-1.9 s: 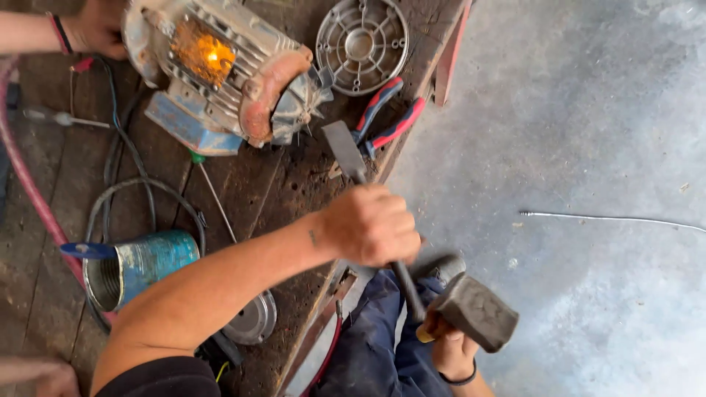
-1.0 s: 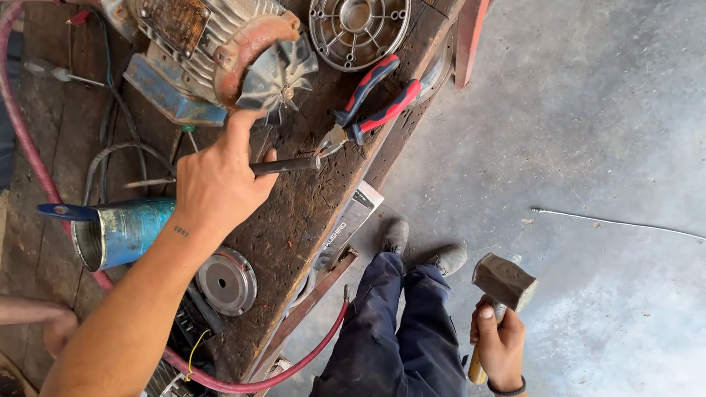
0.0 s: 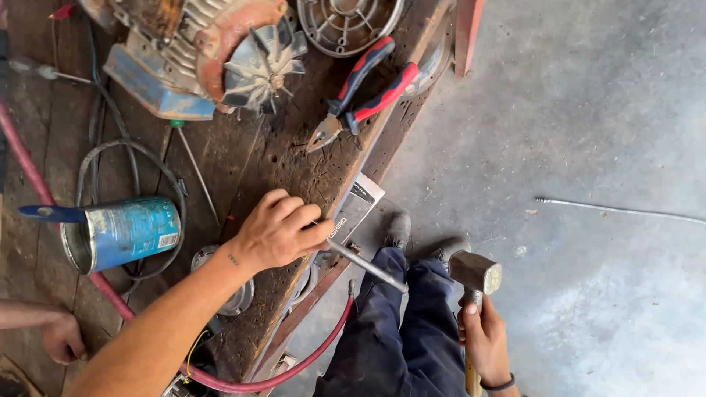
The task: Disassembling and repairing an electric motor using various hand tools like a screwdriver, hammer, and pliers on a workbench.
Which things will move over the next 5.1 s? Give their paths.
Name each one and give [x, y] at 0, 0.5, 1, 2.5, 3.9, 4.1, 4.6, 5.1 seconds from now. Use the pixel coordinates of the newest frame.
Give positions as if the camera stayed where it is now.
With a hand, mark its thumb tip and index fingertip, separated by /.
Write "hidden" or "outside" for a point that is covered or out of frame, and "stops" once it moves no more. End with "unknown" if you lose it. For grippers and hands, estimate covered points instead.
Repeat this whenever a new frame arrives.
steel chisel: [325, 240] [322, 237] [235, 204] [251, 194] stops
hammer with yellow wooden handle: [473, 300] [493, 297] [498, 207] outside stops
red and blue handled pliers: [359, 99] [359, 99] [359, 99] [361, 114] [377, 61] [370, 57] [371, 41] [400, 28]
left hand: [330, 247]/[330, 223] [328, 247]/[300, 220] [212, 214]/[189, 218] [239, 112]/[244, 111] [245, 88]/[253, 72] [239, 90]/[225, 53] [257, 47]/[265, 37] [270, 30]/outside
right hand: [471, 301]/[460, 312] [478, 294]/[479, 312] [457, 199]/[464, 227] [391, 125]/[338, 70] [387, 70]/[378, 43] [371, 70]/[374, 44] [363, 43]/[372, 16] [384, 40]/[371, 15]

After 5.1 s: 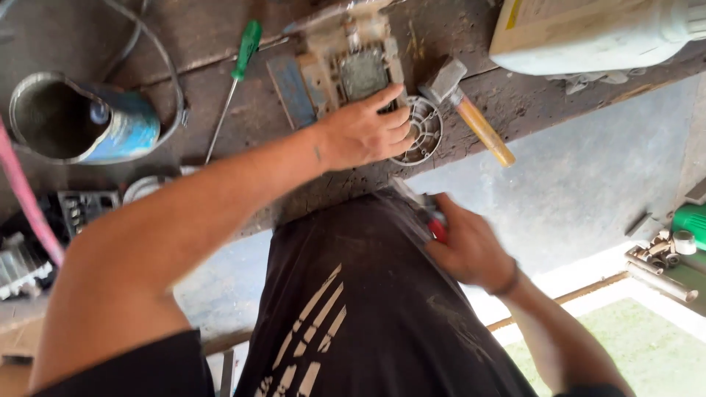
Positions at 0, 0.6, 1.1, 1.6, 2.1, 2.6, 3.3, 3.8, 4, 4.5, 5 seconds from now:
red and blue handled pliers: [430, 215] [396, 219] [361, 182] [355, 180] [355, 180] [355, 180] [355, 180] [355, 180] [355, 180] [355, 180] [338, 187]
finned electric motor: [353, 72] [353, 72] [353, 72] [350, 80] [343, 75] [335, 105] [315, 97] [314, 92] [321, 95] [322, 99] [311, 94]
grey motor fan impeller: [373, 162] [373, 162] [373, 162] [390, 161] [393, 154] [396, 163] [385, 159] [400, 159] [397, 155] [404, 163] [402, 172]
left hand: [378, 143]/[410, 135] [328, 211]/[334, 208] [328, 201]/[329, 187] [417, 95]/[431, 83] [375, 4]/outside [321, 64]/[321, 26] [306, 17]/[299, 26] [322, 16]/[314, 28] [320, 20]/[311, 26] [296, 42]/[298, 40] [308, 23]/[302, 24]
right hand: [434, 238]/[431, 213] [402, 240]/[393, 214] [362, 199]/[371, 169] [357, 168]/[415, 123] [360, 153]/[400, 140] [357, 178]/[403, 146] [361, 162]/[396, 136] [360, 183]/[429, 132] [358, 170]/[417, 119] [391, 178]/[406, 147] [343, 206]/[357, 180]

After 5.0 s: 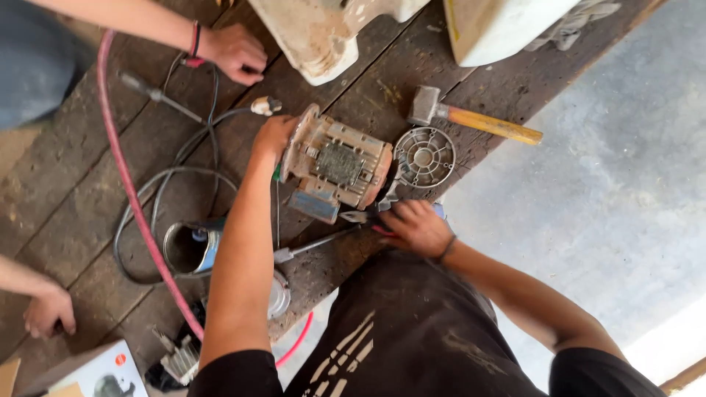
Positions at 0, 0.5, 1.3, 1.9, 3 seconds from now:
red and blue handled pliers: [375, 223] [354, 239] stops
finned electric motor: [335, 162] [334, 158] [335, 158] [334, 160] [350, 148]
grey motor fan impeller: [390, 190] [390, 190] [396, 178] [389, 194] [388, 205]
right hand: [379, 236]/[380, 210] [390, 196]/[410, 148] [378, 198]/[398, 155] [376, 207]/[388, 182] [374, 205]/[386, 198]

